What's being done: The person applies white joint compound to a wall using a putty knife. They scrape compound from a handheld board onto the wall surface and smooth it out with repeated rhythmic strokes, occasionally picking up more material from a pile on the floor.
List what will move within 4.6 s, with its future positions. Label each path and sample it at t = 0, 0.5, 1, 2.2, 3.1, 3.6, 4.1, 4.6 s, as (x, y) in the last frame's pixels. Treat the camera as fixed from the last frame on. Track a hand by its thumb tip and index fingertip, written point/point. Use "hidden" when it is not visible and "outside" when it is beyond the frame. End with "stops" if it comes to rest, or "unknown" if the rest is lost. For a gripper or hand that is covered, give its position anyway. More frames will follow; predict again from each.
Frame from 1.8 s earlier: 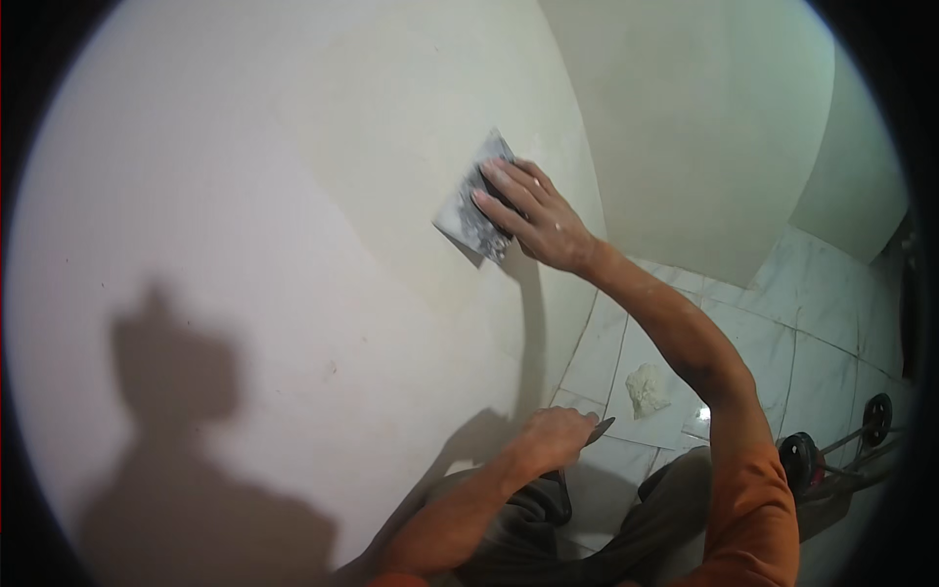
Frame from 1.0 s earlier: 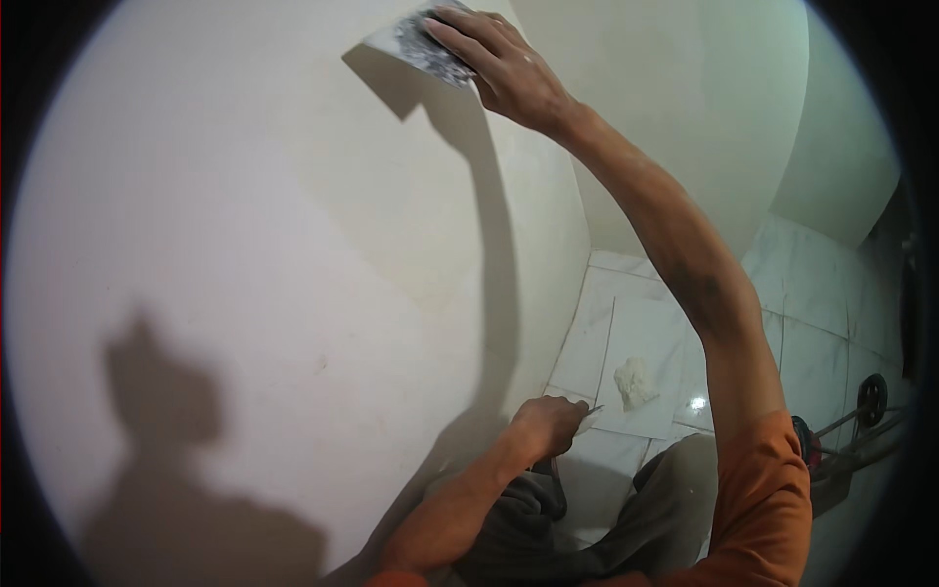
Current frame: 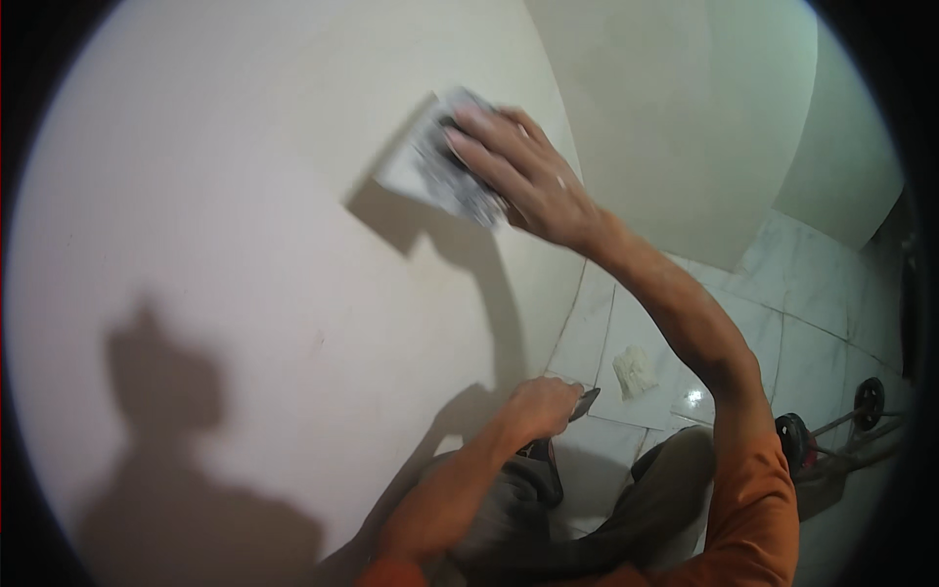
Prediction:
metal putty scraper blade: (442, 158) (441, 210) (560, 270) (619, 319) (640, 402) (638, 405) (648, 418) (660, 377)
compound-covered handheld board: (584, 404) (573, 404) (554, 403) (555, 316) (580, 345) (570, 352) (560, 358) (547, 336)
left hand: (563, 408)/(567, 399) (553, 416)/(556, 402) (541, 413)/(540, 395) (530, 302)/(543, 286) (568, 311)/(573, 303) (558, 315)/(563, 300) (535, 316)/(537, 299) (533, 316)/(541, 308)
right hand: (488, 167)/(455, 137) (479, 219)/(440, 199) (569, 293)/(562, 272) (659, 326)/(611, 323) (634, 413)/(633, 403) (636, 413)/(635, 408) (652, 424)/(646, 420) (669, 382)/(666, 380)

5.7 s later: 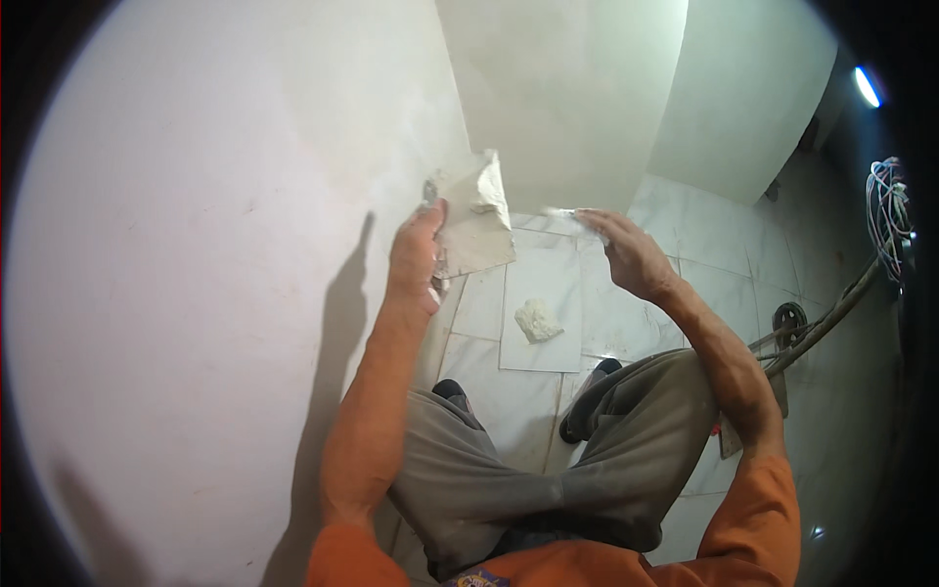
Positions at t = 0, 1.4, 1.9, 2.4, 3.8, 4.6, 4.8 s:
metal putty scraper blade: (575, 220) (533, 229) (535, 261) (523, 253) (525, 231) (453, 147) (448, 146)
compound-covered handheld board: (471, 217) (471, 237) (430, 209) (478, 186) (448, 292) (472, 308) (472, 296)
left hand: (446, 205)/(464, 208) (446, 218)/(465, 223) (398, 207)/(407, 217) (472, 222)/(462, 212) (456, 329)/(450, 319) (470, 332)/(462, 331) (469, 321)/(462, 318)
right hand: (606, 241)/(579, 224) (568, 252)/(529, 226) (549, 254)/(541, 256) (538, 246)/(527, 243) (550, 224)/(542, 222) (454, 140)/(452, 141) (451, 142)/(448, 147)

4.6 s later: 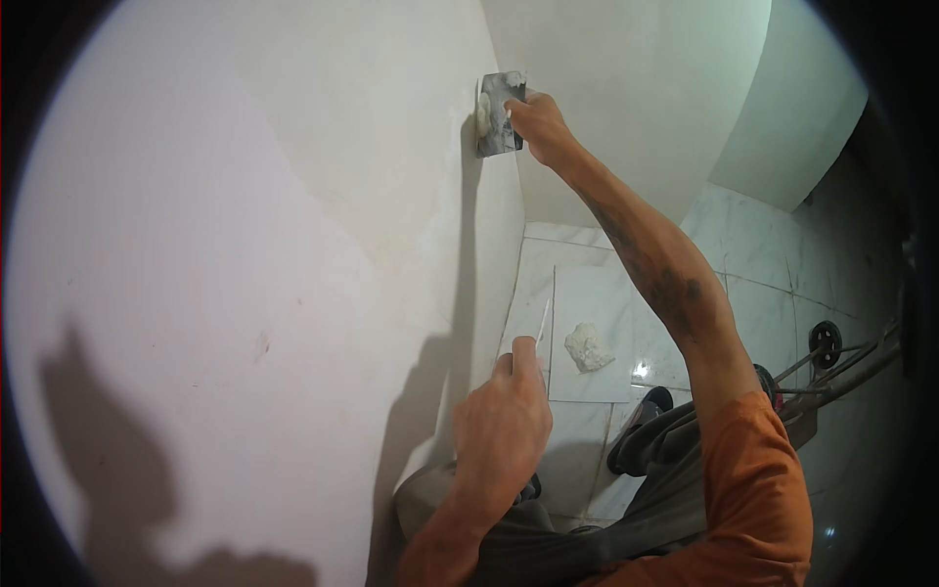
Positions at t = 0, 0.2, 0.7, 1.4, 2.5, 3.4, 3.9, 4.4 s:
metal putty scraper blade: (500, 113) (493, 112) (463, 90) (430, 267) (467, 149) (510, 72) (467, 60) (431, 218)
compound-covered handheld board: (541, 330) (544, 314) (543, 305) (673, 277) (660, 294) (561, 330) (578, 393) (590, 410)
left hand: (538, 365)/(525, 362) (540, 350)/(528, 346) (539, 359)/(523, 343) (660, 335)/(652, 311) (644, 359)/(634, 327) (560, 366)/(545, 358) (564, 427)/(562, 415) (578, 436)/(579, 418)
right hand: (502, 103)/(498, 106) (498, 106)/(492, 114) (469, 121)/(469, 91) (462, 296)/(440, 252) (488, 188)/(476, 143) (516, 87)/(513, 85) (478, 94)/(474, 67) (443, 256)/(440, 211)

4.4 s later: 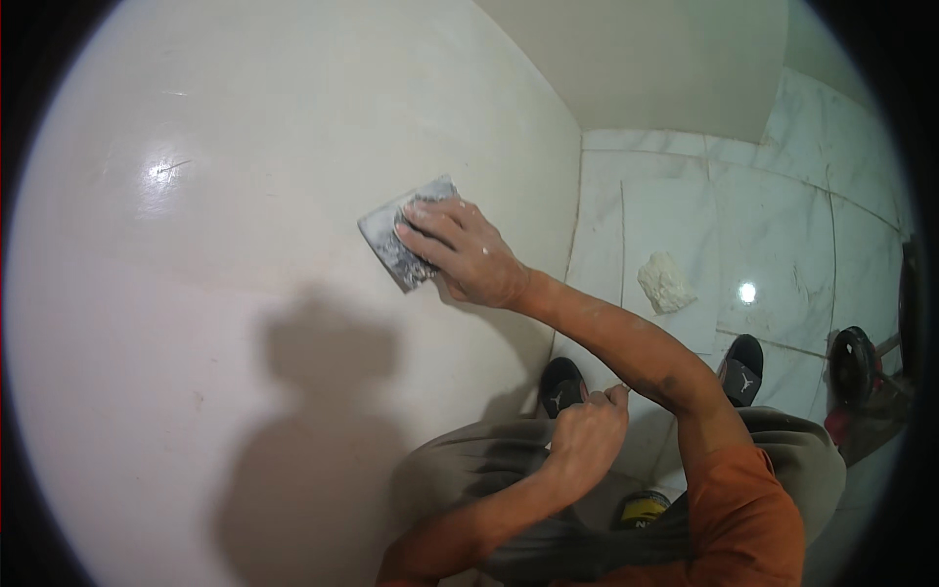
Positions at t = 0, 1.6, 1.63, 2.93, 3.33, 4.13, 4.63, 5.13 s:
metal putty scraper blade: (408, 232) (321, 96) (319, 108) (317, 63) (338, 22) (363, 308) (452, 146) (428, 98)
compound-covered handheld board: (622, 390) (622, 395) (624, 394) (620, 396) (615, 403) (624, 411) stops
left hand: (603, 417)/(606, 399) (610, 414)/(608, 410) (611, 413)/(608, 409) (605, 417)/(604, 412) (606, 421)/(606, 417) stops
right hand: (437, 257)/(405, 230) (374, 115)/(337, 79) (375, 129)/(336, 92) (364, 104)/(333, 59) (360, 57)/(348, 22) (391, 326)/(359, 310) (467, 180)/(440, 139) (452, 127)/(436, 95)

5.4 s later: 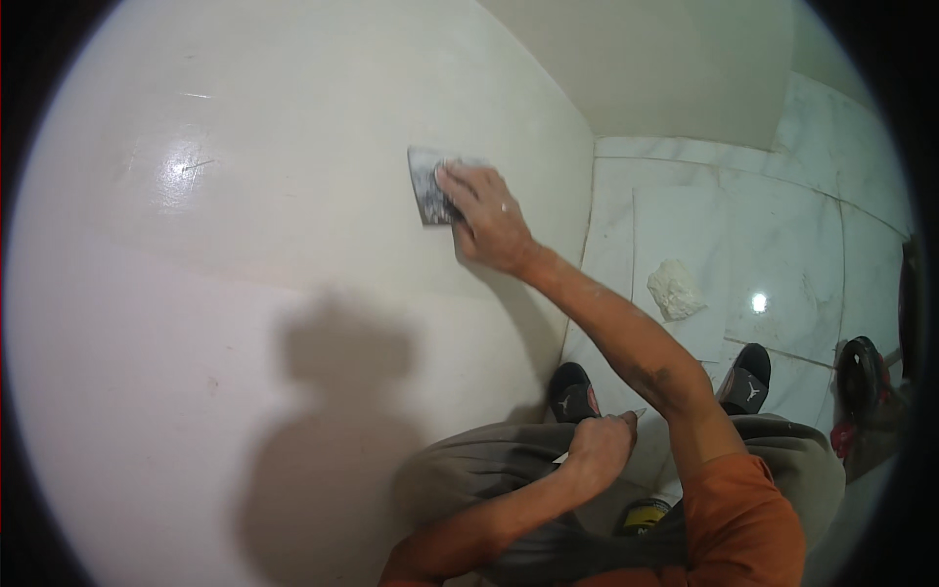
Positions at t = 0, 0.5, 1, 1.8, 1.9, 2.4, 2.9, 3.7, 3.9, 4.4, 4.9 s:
metal putty scraper blade: (439, 185) (516, 137) (464, 216) (454, 271) (464, 295) (475, 97) (427, 258) (440, 115) (408, 145) (420, 320) (474, 38)
right hand: (468, 212)/(448, 171) (521, 165)/(521, 140) (502, 232)/(482, 205) (486, 289)/(456, 261) (494, 305)/(459, 286) (484, 120)/(482, 100) (463, 280)/(432, 248) (460, 147)/(451, 112) (441, 189)/(423, 147) (466, 318)/(427, 299) (494, 54)/(489, 36)

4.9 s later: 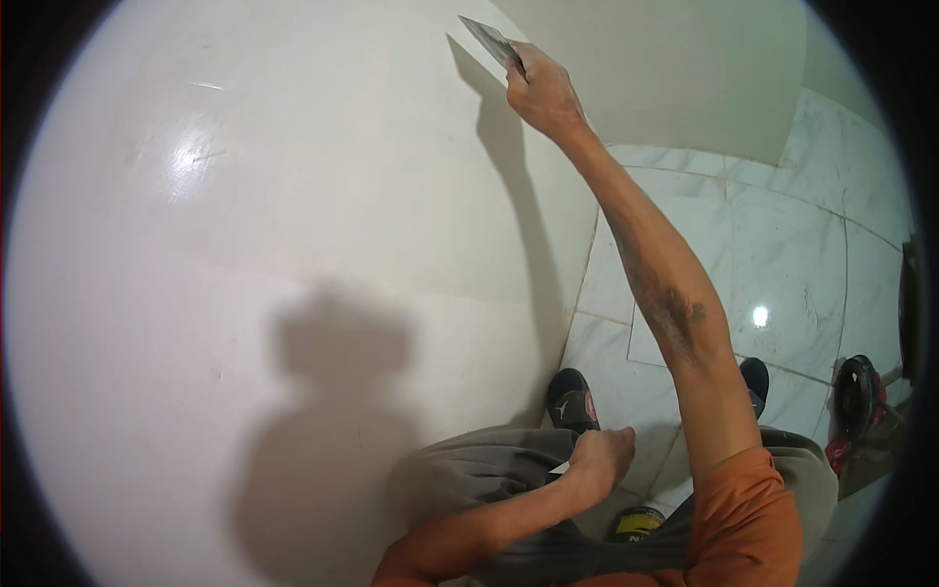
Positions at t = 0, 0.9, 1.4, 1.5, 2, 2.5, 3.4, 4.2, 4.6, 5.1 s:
metal putty scraper blade: (491, 43) (511, 104) (471, 95) (458, 137) (512, 72) (455, 152) (438, 146) (486, 113) (402, 155) (493, 164)
compound-covered handheld board: (629, 433) (638, 418) (633, 417) (635, 416) (637, 417) (642, 414) (639, 416) (638, 420) (634, 422) (634, 427)
left hand: (620, 450)/(618, 445) (626, 436)/(624, 429) (623, 435)/(622, 429) (626, 435)/(623, 428) (624, 436)/(620, 431) (633, 429)/(629, 428) (630, 432)/(627, 429) (627, 438)/(625, 433) (624, 443)/(623, 440) (618, 449)/(620, 441)
right hand: (510, 60)/(506, 42) (514, 141)/(499, 111) (493, 130)/(485, 99) (495, 170)/(476, 131) (516, 91)/(517, 83) (494, 156)/(472, 128) (487, 166)/(449, 131) (501, 134)/(501, 119) (446, 199)/(430, 155) (517, 205)/(504, 176)

